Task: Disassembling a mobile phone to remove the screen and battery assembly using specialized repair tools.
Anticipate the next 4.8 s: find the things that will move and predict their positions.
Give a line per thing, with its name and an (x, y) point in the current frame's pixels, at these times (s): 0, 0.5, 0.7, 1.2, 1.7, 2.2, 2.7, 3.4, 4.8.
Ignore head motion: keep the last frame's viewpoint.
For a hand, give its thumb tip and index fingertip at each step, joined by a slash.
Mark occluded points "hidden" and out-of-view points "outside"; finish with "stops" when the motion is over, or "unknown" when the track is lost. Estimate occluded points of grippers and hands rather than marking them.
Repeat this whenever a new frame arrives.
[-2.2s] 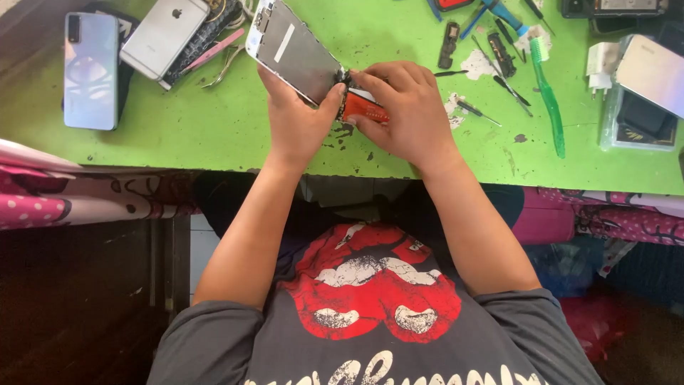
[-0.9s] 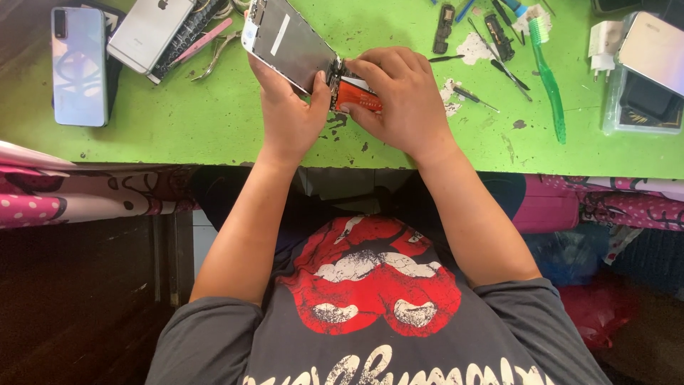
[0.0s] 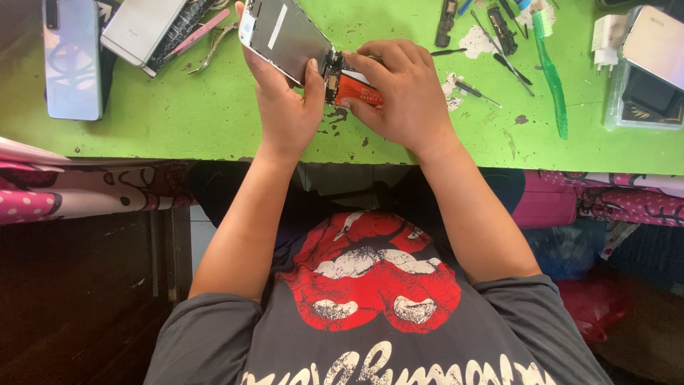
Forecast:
left hand: (309, 61)/(239, 17) (310, 63)/(251, 28) (310, 64)/(249, 29) (315, 67)/(257, 29) (312, 67)/(261, 24) (314, 69)/(280, 26) (313, 67)/(285, 27) (309, 67)/(277, 19) (311, 66)/(276, 18)

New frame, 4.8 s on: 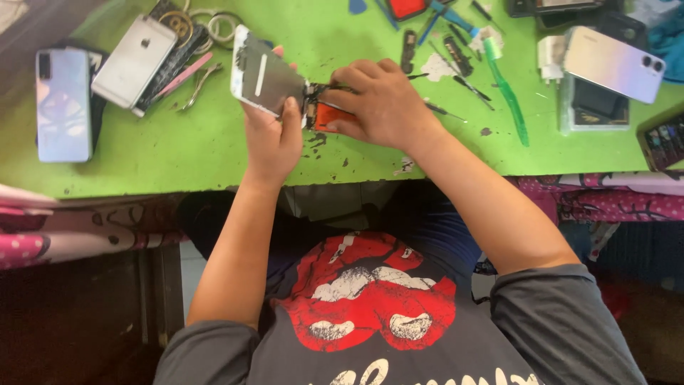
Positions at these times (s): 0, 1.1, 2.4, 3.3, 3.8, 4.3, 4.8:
left hand: (289, 99)/(254, 59) (289, 100)/(252, 59) (289, 102)/(257, 60) (309, 103)/(295, 73) (311, 97)/(297, 71) stops
right hand: (329, 125)/(326, 98) (332, 122)/(326, 96) (330, 119)/(326, 100) (334, 114)/(325, 93) (334, 117)/(317, 93) (337, 114)/(329, 91) (336, 111)/(329, 96)

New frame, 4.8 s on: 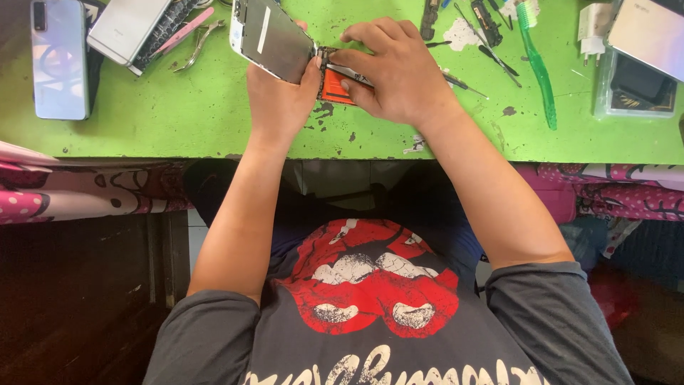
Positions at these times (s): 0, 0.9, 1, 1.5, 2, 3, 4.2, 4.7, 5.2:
right hand: (343, 78)/(336, 60) (344, 81)/(335, 59) (343, 83)/(337, 59) (341, 77)/(333, 60) (345, 82)/(336, 61) (341, 80)/(346, 71) (336, 63)/(332, 61) (339, 63)/(331, 64) (344, 65)/(327, 57)

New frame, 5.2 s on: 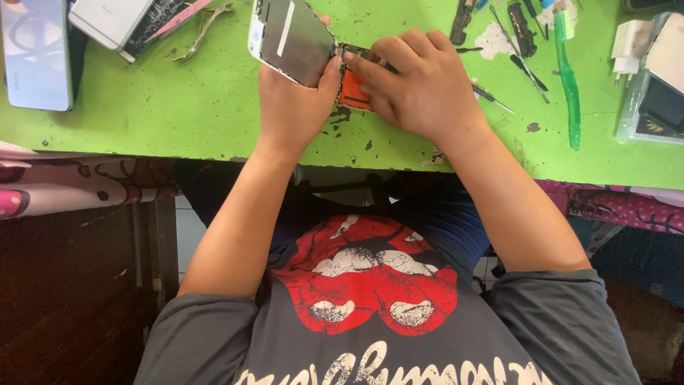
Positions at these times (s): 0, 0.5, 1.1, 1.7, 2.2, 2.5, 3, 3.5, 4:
open phone body with orange battery: (368, 83) (367, 84) (368, 83) (373, 85) (372, 84) (377, 85) (392, 88) stops
left hand: (335, 57)/(322, 23) (335, 57)/(323, 23) (336, 57)/(322, 20) (335, 57)/(323, 23) (337, 56)/(320, 20) (337, 51)/outside (334, 54)/outside stops
right hand: (368, 71)/(351, 62) (366, 68)/(356, 63) (366, 71)/(357, 62) (365, 83)/(360, 55) (364, 80)/(359, 59) (370, 91)/(366, 39) outside (673, 174)/outside (670, 176)/outside

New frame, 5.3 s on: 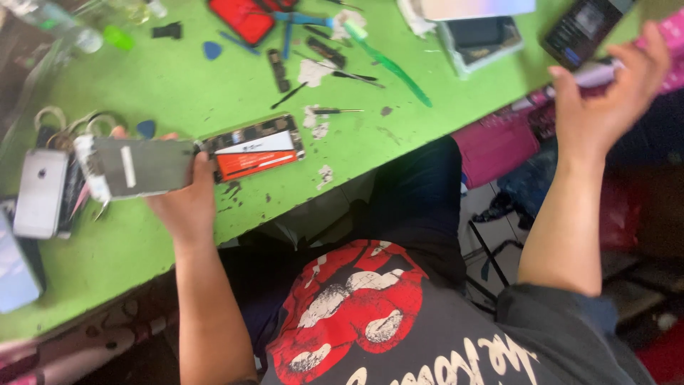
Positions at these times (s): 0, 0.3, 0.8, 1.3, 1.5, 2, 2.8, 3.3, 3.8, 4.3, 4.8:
white-framed phone screen assembly: (137, 166) (146, 155) (150, 152) (164, 148) (161, 149) (166, 148) (167, 147) (165, 147) (169, 147) (177, 145) (182, 140)
open phone body with orange battery: (252, 148) (252, 148) (242, 149) (238, 153) (238, 153) (241, 153) (258, 149) stops
left hand: (198, 154)/(116, 139) (202, 149)/(118, 129) (194, 153)/(149, 130) (198, 153)/(176, 129) (199, 153)/(157, 124) (203, 150)/(164, 125) (203, 151)/(180, 133) (202, 154)/(159, 122) (205, 152)/(163, 124) (203, 153)/(182, 131) (206, 153)/(164, 124)
right hand: (555, 67)/(610, 50) (364, 103)/(383, 107) (221, 149)/(208, 131) (226, 145)/(207, 139) (228, 141)/(212, 139) (232, 142)/(218, 143) (239, 135)/(221, 141) (234, 134)/(217, 138) (233, 133)/(218, 142) (230, 133)/(217, 144) (230, 137)/(213, 145)

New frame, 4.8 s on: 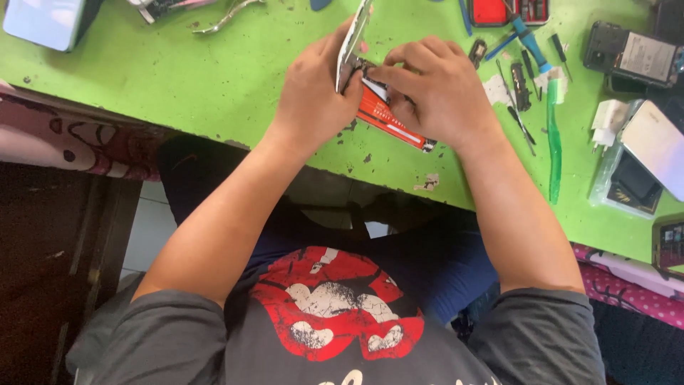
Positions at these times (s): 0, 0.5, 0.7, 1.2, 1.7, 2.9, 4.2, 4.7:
white-framed phone screen assembly: (352, 45) (352, 46) (349, 46) (351, 49) (346, 49) (344, 37) stops
left hand: (355, 75)/(357, 16) (359, 73)/(362, 22) (356, 71)/(363, 37) (358, 71)/(364, 40) (359, 69)/(362, 48) (358, 63)/(367, 18) (358, 54)/(371, 35) (360, 54)/(367, 15)

